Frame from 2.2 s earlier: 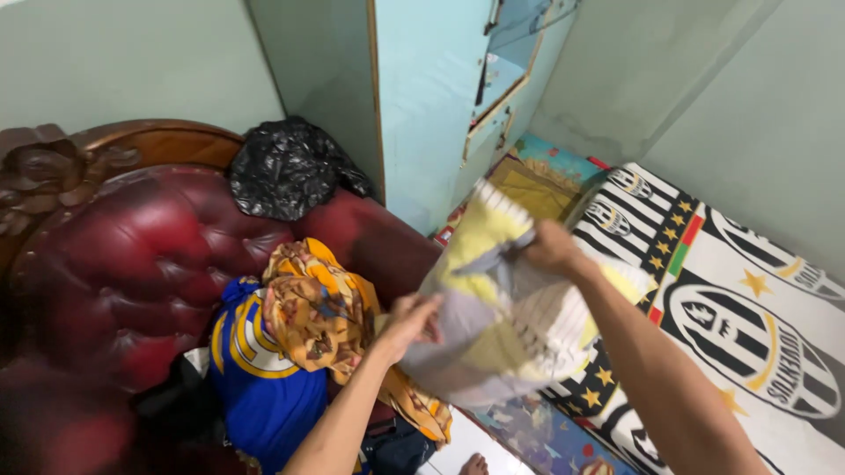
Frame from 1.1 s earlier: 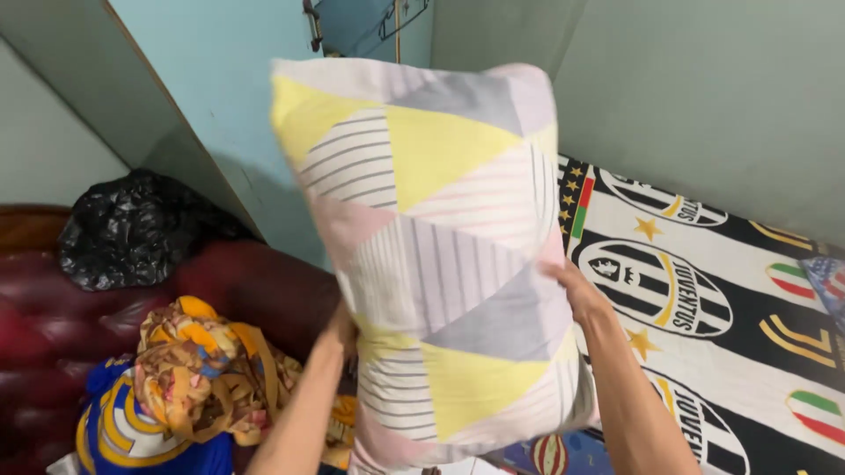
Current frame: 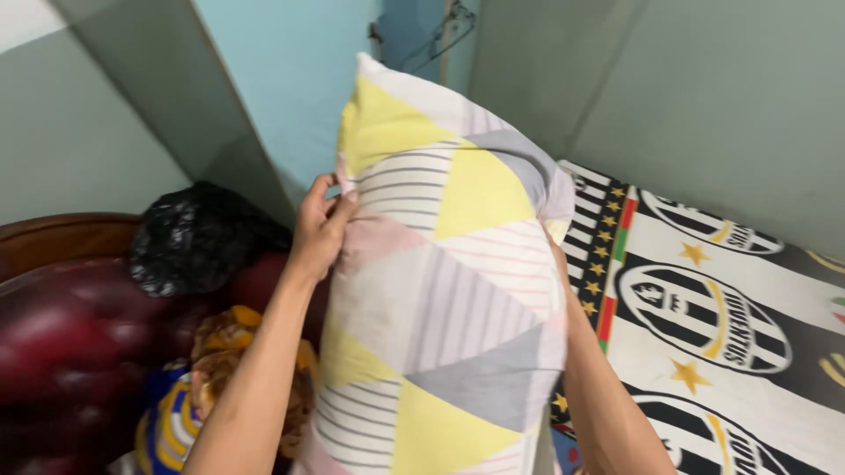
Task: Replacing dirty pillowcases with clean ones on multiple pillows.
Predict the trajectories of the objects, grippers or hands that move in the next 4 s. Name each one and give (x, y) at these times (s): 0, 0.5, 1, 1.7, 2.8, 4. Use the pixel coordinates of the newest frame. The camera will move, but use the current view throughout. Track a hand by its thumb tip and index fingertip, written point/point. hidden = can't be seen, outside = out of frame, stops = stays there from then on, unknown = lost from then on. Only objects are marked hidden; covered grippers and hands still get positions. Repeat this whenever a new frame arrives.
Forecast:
pillow with pastel triangle pattern: (442, 290) (378, 339) (366, 383) (355, 379) (351, 379) (471, 250)
left hand: (353, 194)/(354, 189) (289, 286)/(290, 280) (317, 350)/(303, 339) (323, 351)/(321, 351) (326, 392)/(325, 391) (360, 184)/(370, 189)
right hand: (538, 226)/(518, 229) (448, 258)/(445, 265) (418, 335)/(427, 328) (407, 343)/(410, 336) (394, 402)/(395, 403) (629, 223)/(606, 197)

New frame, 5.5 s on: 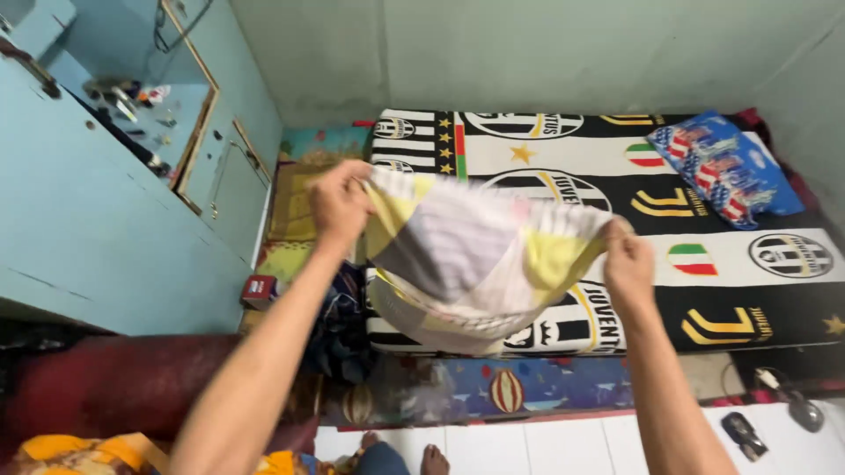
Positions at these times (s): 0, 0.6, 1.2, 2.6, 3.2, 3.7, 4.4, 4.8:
pillow with pastel triangle pattern: (478, 261) (445, 203) (508, 203) (611, 252) (570, 186) (596, 130) (628, 133) (616, 155)
left hand: (348, 175)/(364, 170) (383, 81)/(381, 82) (460, 194)/(466, 209) (650, 150)/(630, 176) (635, 133)/(617, 160) (636, 124)/(605, 147) (561, 104)/(572, 113) (542, 144)/(547, 152)
right hand: (608, 227)/(593, 251) (527, 206)/(529, 197) (578, 173)/(573, 172) (683, 206)/(678, 216) (660, 174)/(644, 199) (609, 153)/(596, 159) (640, 140)/(630, 124) (676, 140)/(670, 127)

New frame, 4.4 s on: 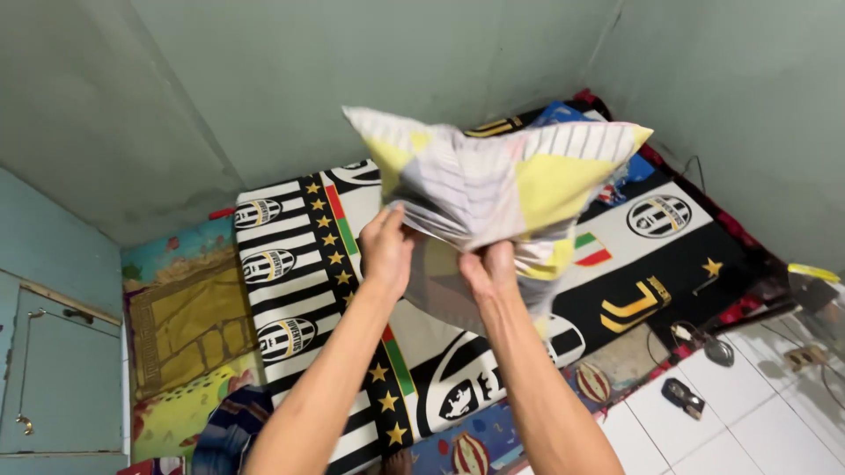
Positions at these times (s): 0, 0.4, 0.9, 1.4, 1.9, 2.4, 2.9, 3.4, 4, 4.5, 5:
pillow with pastel triangle pattern: (482, 211) (481, 228) (451, 235) (429, 264) (447, 331) (462, 339) (460, 309) (493, 298) (547, 326) (684, 260) (727, 220)
left hand: (397, 205)/(415, 209) (401, 235)/(410, 240) (479, 257)/(460, 233) (455, 225)/(445, 203) (460, 251)/(455, 242) (460, 237)/(461, 250) (440, 225)/(451, 227) (391, 189)/(419, 203) (485, 244)/(483, 262) (655, 214)/(631, 215) (686, 166)/(669, 183)
right hand: (498, 210)/(482, 194) (532, 202)/(522, 186) (491, 211)/(472, 198) (476, 223)/(453, 215) (479, 237)/(464, 243) (484, 259)/(478, 266) (540, 333)/(543, 304) (586, 239)/(579, 249) (672, 289)/(643, 290) (758, 243)/(749, 252) (794, 189)/(790, 199)

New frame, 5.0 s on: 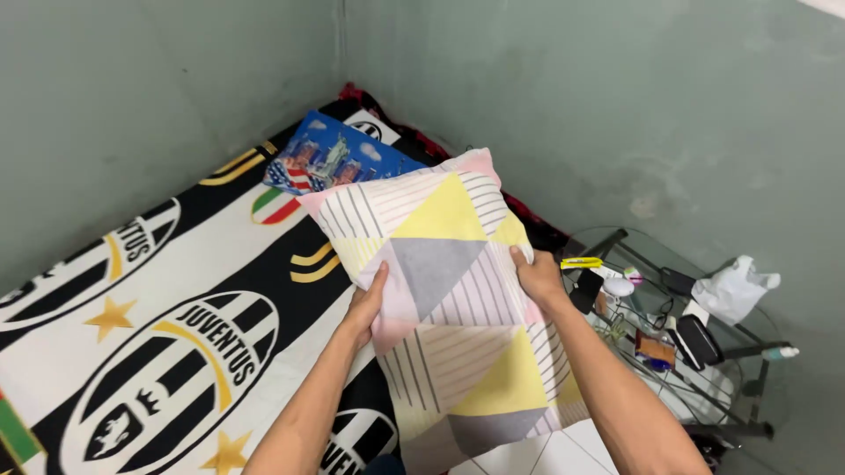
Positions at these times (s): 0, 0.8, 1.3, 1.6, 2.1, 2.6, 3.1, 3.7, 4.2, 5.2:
pillow with pastel triangle pattern: (456, 310) (478, 257) (468, 235) (463, 237) (454, 240) (450, 248) (443, 255) (437, 261) stops
blue New York print pillow: (337, 158) (337, 158) (342, 176) (340, 175) (334, 187) (325, 186) stops
left hand: (384, 263)/(388, 270) (428, 250)/(405, 263) (368, 211)/(360, 223) (362, 219)/(359, 219) (336, 234)/(318, 246) (391, 238)/(393, 245) (383, 251)/(379, 249) (411, 254)/(400, 236) (386, 245)/(351, 245) (380, 242)/(365, 230)
right hand: (512, 251)/(516, 254) (481, 202)/(487, 204) (411, 241)/(419, 210) (408, 243)/(408, 223) (398, 253)/(396, 243) (450, 207)/(467, 202) (457, 209)/(464, 209) (438, 240)/(447, 225) (486, 257)/(516, 265) (493, 261)/(511, 254)

